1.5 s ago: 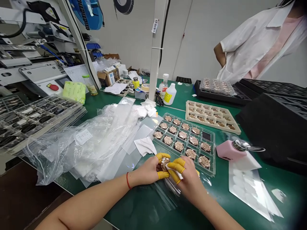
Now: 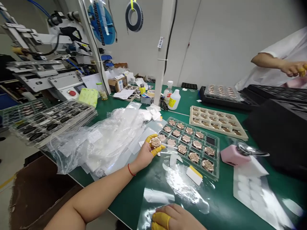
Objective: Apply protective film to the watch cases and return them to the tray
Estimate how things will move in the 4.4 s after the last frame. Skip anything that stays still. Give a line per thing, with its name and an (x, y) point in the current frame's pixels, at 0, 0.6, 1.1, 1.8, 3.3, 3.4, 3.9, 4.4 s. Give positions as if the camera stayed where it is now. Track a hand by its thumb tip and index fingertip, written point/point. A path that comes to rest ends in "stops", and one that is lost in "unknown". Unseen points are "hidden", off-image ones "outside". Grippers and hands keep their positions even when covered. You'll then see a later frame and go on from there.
rose-gold watch case: (155, 142) (163, 156) (166, 159) (169, 166) (173, 173) (174, 173) (173, 175) (175, 176)
white and yellow scraper card: (194, 175) hidden hidden hidden (193, 175) (194, 175) (177, 171) (178, 172)
clear protective film sheet: (173, 192) (181, 189) stops
left hand: (163, 148)/(158, 137) (168, 165)/(167, 149) (171, 168)/(171, 153) (175, 177)/(176, 160) (181, 183)/(181, 168) (181, 184)/(181, 169) (179, 183)/(181, 170) (182, 187)/(184, 173)
right hand: (159, 229)/(149, 221) (178, 168)/(175, 158) (181, 167)/(182, 172) (177, 165)/(175, 168) (196, 181)/(197, 173) (196, 180)/(196, 175) (181, 178)/(178, 179) (186, 179)/(177, 174)

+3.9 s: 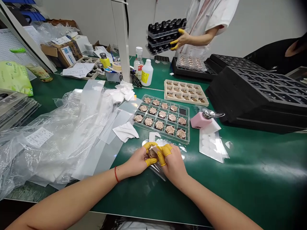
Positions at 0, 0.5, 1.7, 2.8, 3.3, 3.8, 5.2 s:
rose-gold watch case: (152, 153) (154, 154) (185, 106) (185, 111) (178, 112) (184, 106) (174, 107)
rose-gold watch case: (181, 134) (181, 134) (181, 134) (181, 134) (185, 128) (191, 134) (148, 160)
rose-gold watch case: (170, 130) (170, 130) (170, 130) (170, 130) (170, 123) (172, 130) (166, 127)
white and yellow scraper card: (156, 148) (156, 149) (173, 146) stops
left hand: (159, 160)/(159, 147) (161, 163)/(162, 149) (155, 151)/(155, 139) (134, 121)/(136, 120) (135, 117)/(142, 122) (119, 140)/(122, 126) (158, 175)/(157, 152)
right hand: (160, 154)/(158, 155) (165, 154)/(156, 152) (186, 107)/(183, 105) (186, 127)/(186, 127) (189, 120)/(186, 121) unknown

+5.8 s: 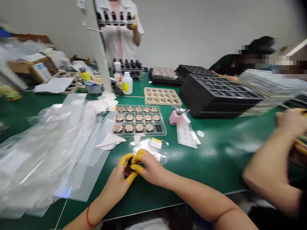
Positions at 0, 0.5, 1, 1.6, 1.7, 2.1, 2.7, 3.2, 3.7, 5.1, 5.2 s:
rose-gold watch case: (129, 165) (127, 161) (128, 166) (132, 165) (134, 165) (113, 168) (63, 169) (35, 165) (42, 161) (120, 128) (116, 129)
small white wiping cloth: (138, 139) (139, 136) (128, 161) (126, 170) (130, 163) (144, 159) stops
clear film sheet with white printed text: hidden hidden hidden hidden hidden hidden hidden hidden (78, 130) (145, 176) (149, 180)
left hand: (136, 169)/(134, 157) (136, 169)/(128, 155) (136, 171)/(133, 158) (134, 173)/(135, 158) (135, 175)/(135, 158) (114, 178)/(108, 163) (62, 176)/(63, 163) (35, 171)/(35, 157) (46, 166)/(40, 153) (129, 132)/(120, 124) (127, 133)/(118, 126)
right hand: (134, 165)/(133, 165) (140, 143)/(142, 142) (131, 167)/(129, 165) (133, 169)/(124, 172) (134, 165)/(125, 168) (153, 152)/(150, 147) (105, 151)/(102, 153) (73, 132)/(80, 125) (88, 125)/(92, 123) (135, 165)/(133, 163) (128, 166)/(126, 164)

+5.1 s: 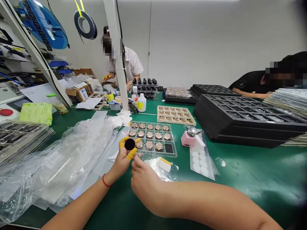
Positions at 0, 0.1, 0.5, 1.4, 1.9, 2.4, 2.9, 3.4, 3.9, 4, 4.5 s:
rose-gold watch case: (130, 144) (127, 144) (136, 150) (135, 151) (142, 160) (143, 163) (143, 163) (143, 164) (143, 164) (144, 163) (148, 176)
clear film sheet with white printed text: (146, 198) (150, 204) (153, 197) stops
left hand: (137, 149)/(131, 140) (136, 150)/(129, 142) (140, 153)/(136, 145) (140, 155)/(139, 148) (144, 166)/(144, 154) (146, 170)/(148, 158) (146, 171)/(148, 158) (146, 171)/(148, 158) (146, 171)/(148, 158) (146, 171)/(147, 158) (148, 183)/(153, 173)
right hand: (139, 185)/(138, 182) (133, 184)/(131, 182) (153, 150)/(152, 142) (153, 157)/(151, 152) (153, 154)/(154, 156) (146, 157)/(147, 161) (146, 158)/(147, 160) (146, 158)/(147, 161) (147, 158)/(147, 160) (151, 157)/(150, 156) (169, 164)/(166, 161)

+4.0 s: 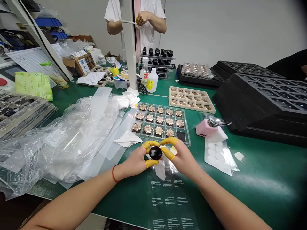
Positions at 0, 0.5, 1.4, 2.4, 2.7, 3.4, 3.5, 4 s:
rose-gold watch case: (155, 153) (159, 165) (157, 158) (156, 154) (155, 157) (155, 155) (155, 155) (153, 150)
white and yellow scraper card: (174, 150) (173, 154) (164, 156) (164, 156) (159, 155) (164, 154) (158, 159) (174, 155)
left hand: (159, 162)/(160, 147) (159, 174)/(165, 164) (161, 170)/(165, 155) (159, 166)/(162, 151) (158, 167)/(163, 155) (158, 170)/(163, 154) (158, 168)/(162, 153) (156, 160)/(159, 147)
right hand: (165, 147)/(163, 145) (182, 154)/(178, 150) (164, 155)/(158, 152) (167, 162)/(161, 158) (162, 159)/(159, 159) (167, 160)/(160, 156) (166, 162)/(158, 160) (178, 156)/(174, 150)

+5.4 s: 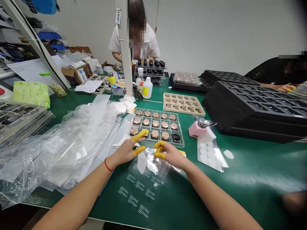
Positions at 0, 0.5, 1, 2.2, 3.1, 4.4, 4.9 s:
rose-gold watch case: (165, 135) (166, 135) (165, 131) (149, 157) (148, 151) (150, 150) (151, 153)
small white wiping cloth: (141, 163) (141, 163) (141, 163) hidden (151, 143) (156, 139) (156, 139)
left hand: (144, 147)/(147, 134) (153, 152)/(155, 149) (154, 154)/(155, 148) (155, 168)/(155, 153) (153, 157)/(152, 144) (155, 158)/(152, 144) (156, 161)/(155, 147)
right hand: (156, 155)/(154, 151) (164, 137)/(166, 134) (168, 132)/(166, 130) (152, 148)/(152, 149) (153, 145)/(151, 144) (162, 144)/(163, 146) (155, 150)/(154, 151)

